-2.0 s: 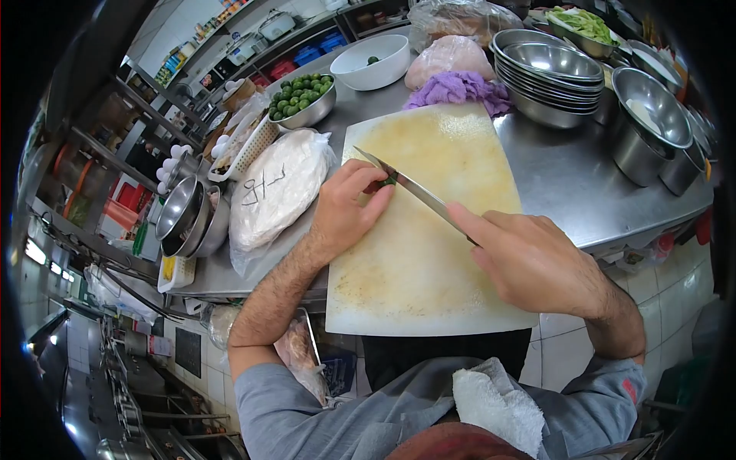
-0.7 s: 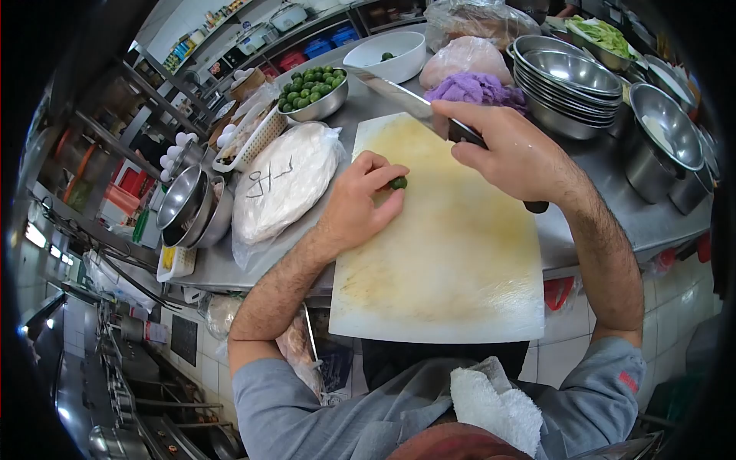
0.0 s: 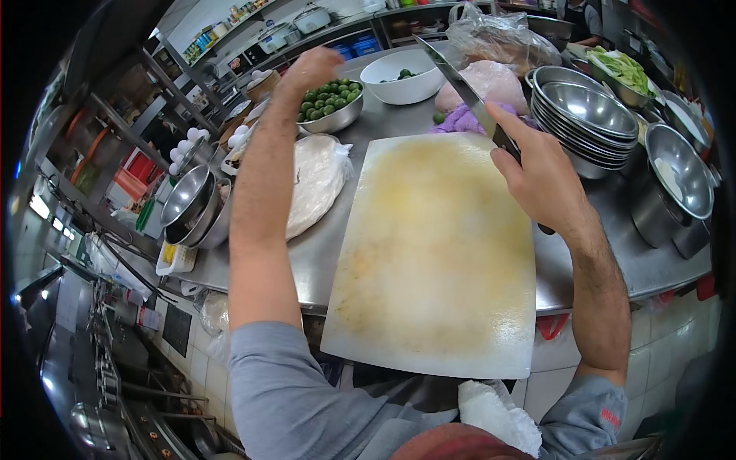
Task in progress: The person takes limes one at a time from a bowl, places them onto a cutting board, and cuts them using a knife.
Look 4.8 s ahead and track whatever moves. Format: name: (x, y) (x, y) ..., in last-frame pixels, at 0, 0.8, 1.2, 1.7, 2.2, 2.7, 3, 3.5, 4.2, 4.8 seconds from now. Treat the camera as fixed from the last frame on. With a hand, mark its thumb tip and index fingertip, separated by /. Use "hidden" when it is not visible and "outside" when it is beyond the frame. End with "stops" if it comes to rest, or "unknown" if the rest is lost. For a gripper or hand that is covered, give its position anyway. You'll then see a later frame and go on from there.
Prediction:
chef's knife with dark handle: (489, 124) (480, 137) (482, 135) (484, 132) (481, 136) (463, 180) (457, 223) (459, 249) (424, 219) (410, 208)
small green lime: (438, 117) hidden hidden (387, 59) hidden hidden hidden hidden hidden hidden
small green lime: hidden hidden hidden hidden hidden (398, 185) (403, 203) stops
left hand: (336, 74)/(344, 61) (353, 132)/(354, 129) (347, 133)/(347, 129) (373, 68)/(371, 51) (336, 108)/(342, 96) (400, 193)/(395, 176) (403, 211)/(399, 196) (400, 208)/(399, 196) (398, 209)/(395, 201) (398, 209)/(395, 202)
right hand: (501, 150)/(496, 105) (491, 160)/(484, 117) (493, 158)/(486, 114) (494, 156)/(487, 114) (493, 159)/(486, 116) (480, 203)/(459, 162) (477, 247)/(458, 206) (491, 285)/(480, 251) (455, 253)/(439, 211) (436, 233)/(423, 207)

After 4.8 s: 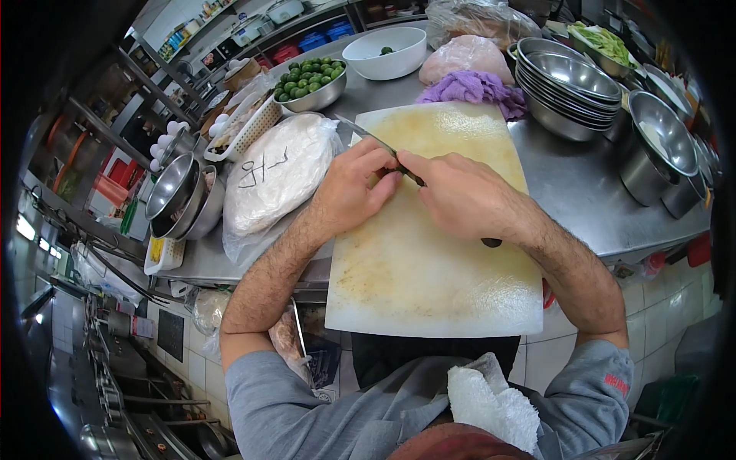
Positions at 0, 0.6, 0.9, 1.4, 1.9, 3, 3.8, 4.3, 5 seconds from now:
chef's knife with dark handle: (406, 171) (420, 132) (469, 77) (460, 80) (454, 91) (441, 153) (444, 164) (450, 194) (450, 195)
small green lime: (398, 170) (397, 167) (385, 95) hidden hidden hidden hidden hidden hidden
left hand: (393, 174)/(390, 167) (399, 174)/(394, 164) (387, 102)/(380, 88) (313, 77)/(319, 60) (315, 88)/(312, 80) (390, 172)/(388, 150) (388, 172)/(383, 153) (386, 165)/(386, 157) (391, 163)/(390, 153)
right hand: (435, 193)/(419, 169) (442, 153)/(426, 132) (474, 96)/(464, 58) (472, 100)/(458, 61) (464, 110)/(453, 71) (463, 170)/(438, 135) (466, 183)/(441, 149) (477, 223)/(457, 179) (485, 238)/(464, 190)

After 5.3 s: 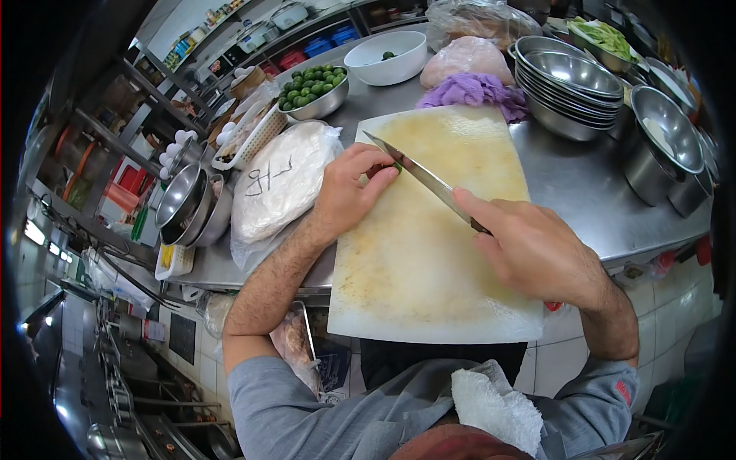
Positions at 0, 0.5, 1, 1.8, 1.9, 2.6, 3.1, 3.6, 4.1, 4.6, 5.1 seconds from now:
chef's knife with dark handle: (449, 198) (432, 187) (408, 174) (463, 96) (463, 96) (447, 121) (447, 122) (437, 174) (449, 208) (420, 188) (404, 178)
small green lime: (394, 168) (396, 166) (394, 166) (387, 106) (378, 68) (399, 51) stops
small green lime: hidden hidden hidden hidden hidden hidden (320, 90) (388, 171) stops
left hand: (391, 169)/(390, 159) (393, 168)/(390, 158) (392, 168)/(391, 158) (391, 112)/(384, 97) (384, 74)/(375, 62) (302, 110)/(300, 94) (321, 101)/(318, 86) (389, 180)/(383, 162) stops
right hand: (485, 242)/(464, 193) (463, 221)/(443, 181) (432, 193)/(415, 160) (470, 121)/(463, 82) (472, 117)/(466, 75) (459, 143)/(449, 102) (462, 144)/(448, 106) (457, 195)/(439, 157) (486, 241)/(466, 203) (452, 218)/(433, 179) (429, 200)/(414, 171)

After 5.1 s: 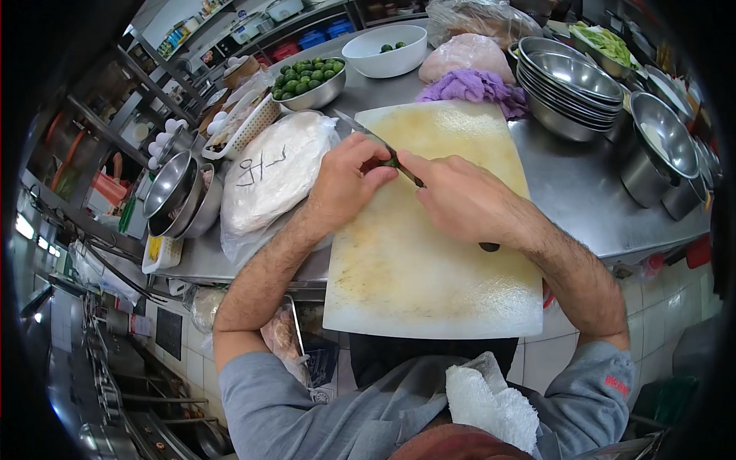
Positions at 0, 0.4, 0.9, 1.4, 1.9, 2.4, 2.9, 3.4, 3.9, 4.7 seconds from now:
chef's knife with dark handle: (405, 170) (413, 153) (455, 100) (445, 111) (444, 121) (442, 172) (454, 202) (431, 185) (404, 166) (401, 164)
small green lime: (390, 164) (387, 162) (365, 34) hidden hidden hidden hidden hidden hidden hidden
small green lime: hidden hidden hidden hidden (329, 98) (391, 164) stops
left hand: (391, 170)/(385, 157) (389, 168)/(382, 153) (371, 35)/(362, 24) (286, 89)/(293, 75) (328, 109)/(330, 79) (389, 173)/(387, 155) stops
right hand: (430, 193)/(414, 163) (435, 177)/(416, 138) (465, 122)/(460, 80) (456, 137)/(448, 92) (456, 142)/(443, 100) (463, 196)/(444, 157) (490, 240)/(474, 202) (466, 225)/(445, 177) (429, 188)/(412, 154) (420, 182)/(403, 153)

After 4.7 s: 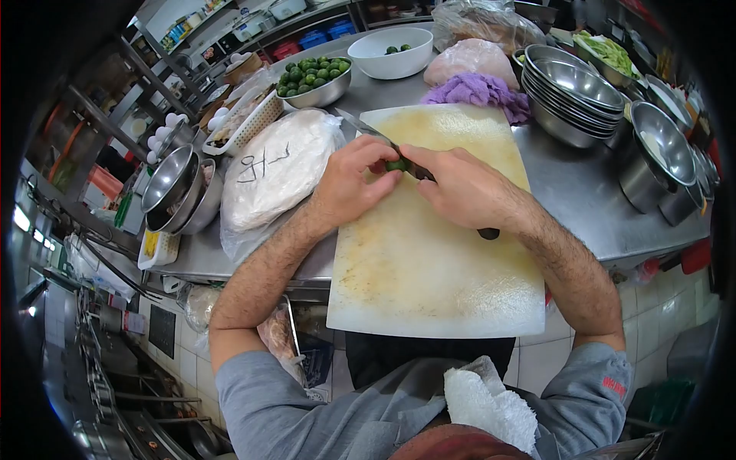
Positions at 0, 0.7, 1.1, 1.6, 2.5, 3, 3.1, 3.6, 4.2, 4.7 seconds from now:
chef's knife with dark handle: (408, 164) (464, 100) (457, 108) (455, 114) (444, 162) (447, 163) (451, 171) (457, 192) (421, 168) (412, 159)
small green lime: (396, 166) (376, 45) hidden hidden hidden hidden hidden hidden hidden hidden
left hand: (394, 172)/(394, 156) (379, 50)/(371, 36) (306, 79)/(305, 66) (318, 80)/(317, 64) (392, 163)/(393, 146) (395, 165)/(397, 152) stops
right hand: (428, 183)/(411, 154) (478, 120)/(469, 84) (473, 129)/(462, 93) (472, 137)/(456, 105) (469, 183)/(449, 153) (475, 186)/(456, 162) (478, 193)/(461, 169) (494, 234)/(474, 187) (448, 195)/(430, 159) (434, 179)/(418, 147)

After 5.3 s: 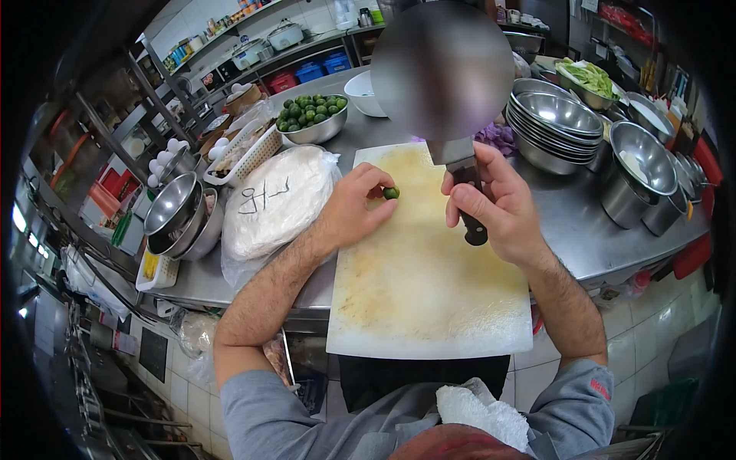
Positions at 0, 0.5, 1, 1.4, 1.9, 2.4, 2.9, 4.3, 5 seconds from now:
chef's knife with dark handle: (453, 149) (454, 151) (442, 147) (454, 141) (443, 157) (448, 156) (446, 147) (448, 228) (432, 221)
small green lime: (391, 193) (392, 192) (372, 94) hidden hidden hidden hidden hidden hidden
left hand: (392, 199)/(389, 185) (392, 198)/(392, 182) (374, 100)/(374, 88) (372, 80)/(372, 67) (295, 116)/(295, 102) (325, 101)/(318, 90) (395, 207)/(393, 192) (394, 209)/(393, 195) unknown
right hand: (455, 187)/(446, 146) (457, 191)/(446, 152) (450, 184)/(441, 154) (459, 175)/(453, 146) (452, 186)/(444, 158) (454, 183)/(449, 151) (457, 180)/(454, 148) (474, 258)/(457, 217) (456, 244)/(438, 204)

